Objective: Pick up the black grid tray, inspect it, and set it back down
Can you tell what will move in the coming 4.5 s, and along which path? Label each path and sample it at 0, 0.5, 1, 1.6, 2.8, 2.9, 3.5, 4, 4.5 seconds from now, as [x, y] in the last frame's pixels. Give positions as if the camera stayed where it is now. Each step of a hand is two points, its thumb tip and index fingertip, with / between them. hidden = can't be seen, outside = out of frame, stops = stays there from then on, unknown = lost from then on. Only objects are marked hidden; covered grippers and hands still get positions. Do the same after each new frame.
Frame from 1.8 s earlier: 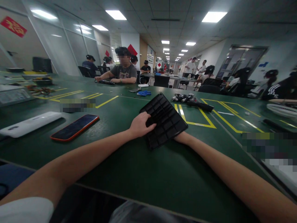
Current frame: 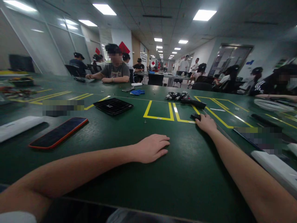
black grid tray: [113, 106] [113, 106] [124, 106] [134, 106] [165, 121] stops
small black handheld device: [198, 118] [197, 118] [196, 118] [182, 116] hidden hidden hidden hidden hidden
left hand: [167, 151]/[171, 145] [148, 122]/[146, 123] unknown
right hand: [196, 119]/[200, 116] [196, 118]/[200, 116] [194, 118]/[200, 117] [179, 118]/[180, 113] [163, 127]/[157, 119] stops

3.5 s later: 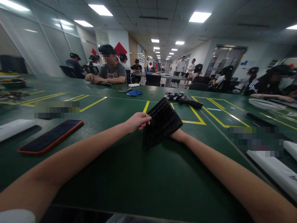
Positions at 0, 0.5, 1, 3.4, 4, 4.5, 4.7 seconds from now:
black grid tray: [162, 123] [162, 123] [162, 122] [105, 106] stops
left hand: [152, 119]/[150, 121] [154, 119]/[151, 122] [151, 123]/[151, 124] [111, 107]/[104, 109] [130, 111]/[135, 108] [148, 122]/[153, 121] [154, 128]/[158, 122]
right hand: [160, 128]/[154, 118] [160, 128]/[155, 119] [160, 128]/[155, 120] [193, 117]/[192, 113] [175, 121]/[177, 114] [164, 129]/[163, 123] [176, 118]/[176, 113]

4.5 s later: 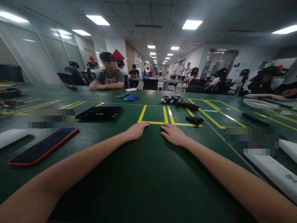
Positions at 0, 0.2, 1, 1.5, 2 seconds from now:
left hand: [145, 127]/[150, 125] [150, 132]/[154, 126] [150, 127]/[148, 124] [134, 116]/[133, 117] [106, 114]/[100, 113]
right hand: [161, 133]/[160, 127] [173, 122]/[172, 117] [191, 121]/[194, 117] stops

